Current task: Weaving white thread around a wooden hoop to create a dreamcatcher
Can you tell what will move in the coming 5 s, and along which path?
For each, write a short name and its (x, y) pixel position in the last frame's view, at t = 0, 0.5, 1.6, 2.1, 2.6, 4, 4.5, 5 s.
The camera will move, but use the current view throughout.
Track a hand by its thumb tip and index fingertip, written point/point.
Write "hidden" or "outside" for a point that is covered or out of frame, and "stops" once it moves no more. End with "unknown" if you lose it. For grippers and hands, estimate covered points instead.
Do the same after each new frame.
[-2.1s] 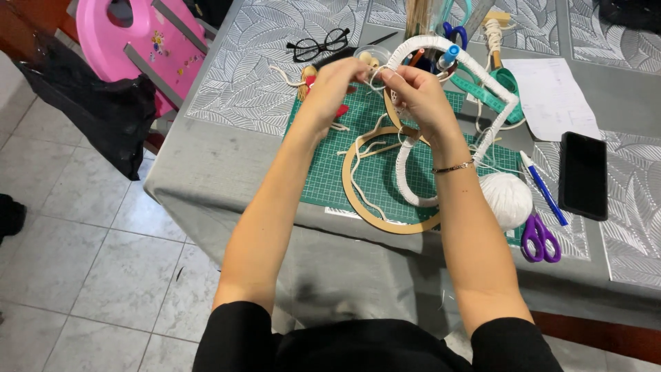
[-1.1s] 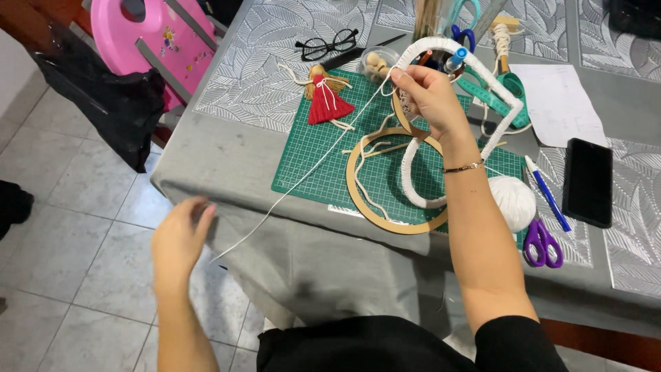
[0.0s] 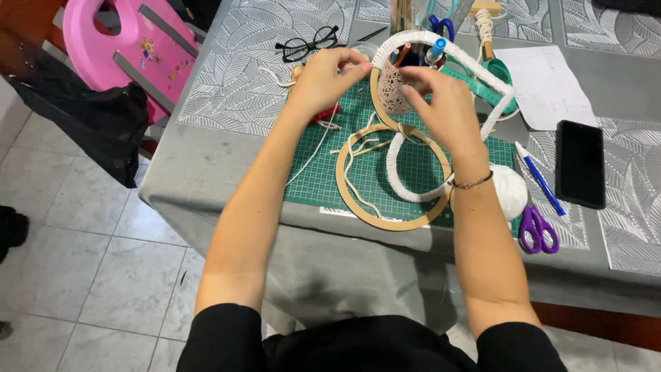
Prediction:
white thread: (372, 68) (376, 67) (389, 71) (377, 71) (365, 77) (369, 73) stops
left hand: (369, 65)/(368, 70) (367, 57)/(364, 71) (400, 86)/(408, 83) (366, 73)/(364, 84) (354, 72)/(347, 76) (362, 77)/(355, 71) (371, 79)/(380, 79) (370, 79)/(384, 76)
right hand: (401, 84)/(399, 71) (392, 72)/(387, 77) (396, 65)/(390, 70) (391, 67)/(395, 70) (378, 71)/(393, 81) (388, 76)/(381, 78) (377, 78)/(379, 73) (382, 73)/(381, 72)

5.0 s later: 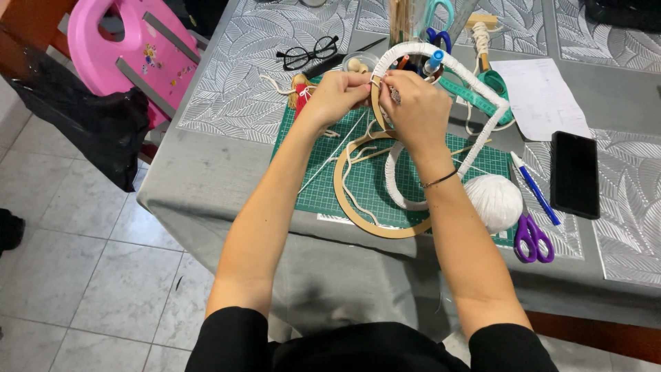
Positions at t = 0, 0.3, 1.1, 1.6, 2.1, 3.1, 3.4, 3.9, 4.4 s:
white thread: (375, 82) (373, 80) (411, 86) (420, 182) (407, 201) (395, 111) (376, 77) stops
left hand: (371, 87)/(384, 84) (365, 83)/(372, 91) (377, 81)/(374, 95) (372, 78)/(370, 94) (377, 74)/(368, 96) (349, 74)/(356, 62) (371, 71)/(372, 79) (360, 66)/(369, 79) (359, 56)/(363, 71)
right hand: (382, 81)/(382, 80) (385, 80)/(385, 81) (470, 82)/(462, 100) (495, 326)/(482, 323) (448, 312)/(444, 291) (389, 87)/(388, 80) (382, 80)/(381, 80) (386, 80)/(389, 78) (390, 84)/(387, 94)

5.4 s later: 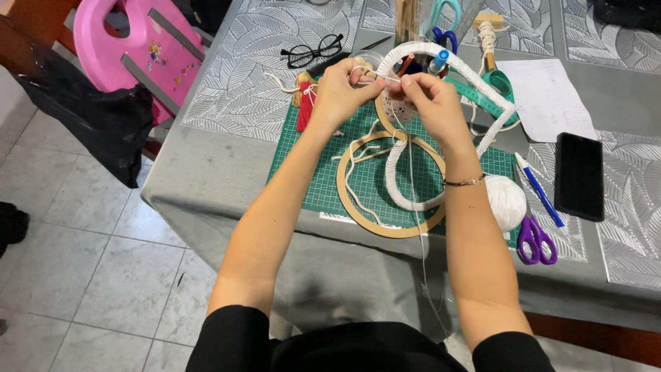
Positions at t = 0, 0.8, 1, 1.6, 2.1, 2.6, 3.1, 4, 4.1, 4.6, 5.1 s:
white thread: (386, 81) (381, 83) (380, 83) (377, 86) (381, 89) (374, 87) (373, 85) (307, 172) (312, 168) (384, 82) (370, 77)
left hand: (382, 84)/(347, 83) (378, 85)/(379, 79) (377, 82)/(377, 87) (371, 77)/(375, 82) (376, 86)/(372, 85) (370, 81)/(366, 87) (364, 64)/(365, 87) (151, 247)/(147, 248) (182, 199)/(182, 189) (368, 83)/(364, 96) (369, 68)/(370, 73)
right hand: (403, 80)/(391, 88) (383, 85)/(396, 83) (383, 89)/(400, 82) (375, 80)/(375, 87) (377, 79)/(388, 95) (376, 78)/(385, 92) (376, 76)/(382, 91) (376, 77)/(380, 89) (377, 78)/(379, 90) (405, 87)/(403, 90) (412, 97)/(411, 81)

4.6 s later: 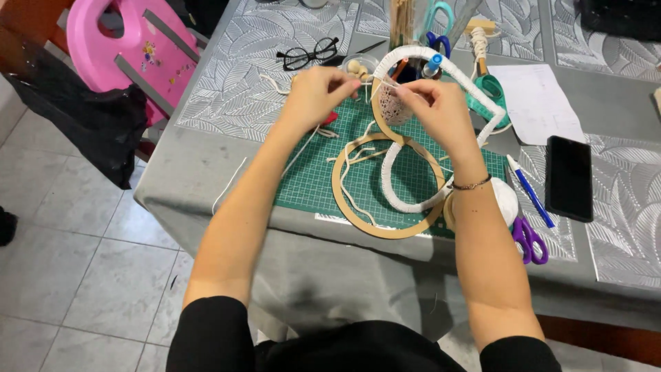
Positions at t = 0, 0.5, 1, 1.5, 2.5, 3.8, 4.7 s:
white thread: (378, 84) (364, 79) (377, 79) (344, 112) (327, 149) (309, 166) (309, 166)
left hand: (361, 85)/(358, 98) (363, 70)/(364, 75) (369, 66)/(367, 78) (345, 114)/(338, 101) (323, 153)/(323, 170) (361, 277)/(350, 250) (379, 267)/(374, 268)
right hand: (399, 89)/(396, 92) (405, 99)/(404, 83) (390, 85)/(387, 88) (391, 139)/(399, 119) (388, 196)/(403, 172) (431, 266)/(412, 282) (398, 256)/(408, 235)

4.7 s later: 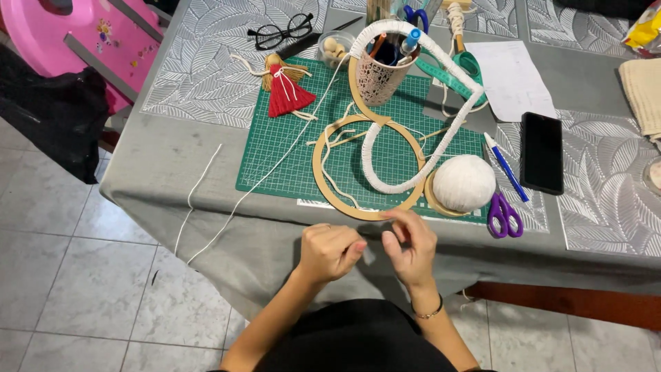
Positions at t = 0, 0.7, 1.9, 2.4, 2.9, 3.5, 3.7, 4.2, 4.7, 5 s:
white thread: (289, 150) (289, 150) (388, 94) (293, 148) (346, 59) (362, 64) (361, 59) (352, 55) (344, 64) (348, 65)
left hand: (364, 246)/(359, 248) (433, 162)/(429, 147) (516, 99)/(508, 101) (314, 158)/(303, 146) (340, 55)/(331, 33) (355, 72)/(354, 60) (380, 93)/(371, 73) (341, 61)/(337, 72) (332, 50)/(321, 49) (342, 52)/(343, 64)
right hand: (382, 234)/(392, 213) (442, 189)/(486, 160) (435, 179)/(471, 156) (414, 207)/(441, 149) (378, 66)/(375, 60) (367, 73)/(367, 73) (372, 60)/(369, 66) (368, 61)/(366, 64) (352, 64)/(361, 81) (353, 64)/(356, 77)

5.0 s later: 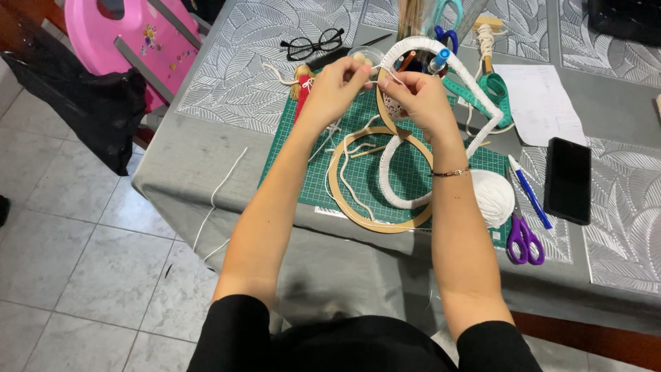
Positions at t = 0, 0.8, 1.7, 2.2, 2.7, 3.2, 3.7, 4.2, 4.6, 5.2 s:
white thread: (376, 81) (383, 78) (380, 78) (412, 85) (418, 185) (402, 182) (375, 79) (382, 80) (383, 72) (375, 69)
left hand: (371, 68)/(372, 79) (370, 84)/(361, 86) (370, 81)/(384, 77) (384, 75)/(377, 75) (380, 75)/(376, 75) (378, 69)/(372, 86) (353, 62)/(355, 67) (360, 72)/(360, 49) (375, 65)/(373, 71) (357, 64)/(352, 72)
right hand: (381, 80)/(383, 93) (401, 79)/(400, 80) (388, 94)/(382, 92) (445, 86)/(437, 82) (465, 330)/(459, 323) (445, 299)/(445, 275) (386, 95)/(393, 92) (385, 89)/(390, 84) (394, 75)/(393, 74) (396, 74)/(399, 75)

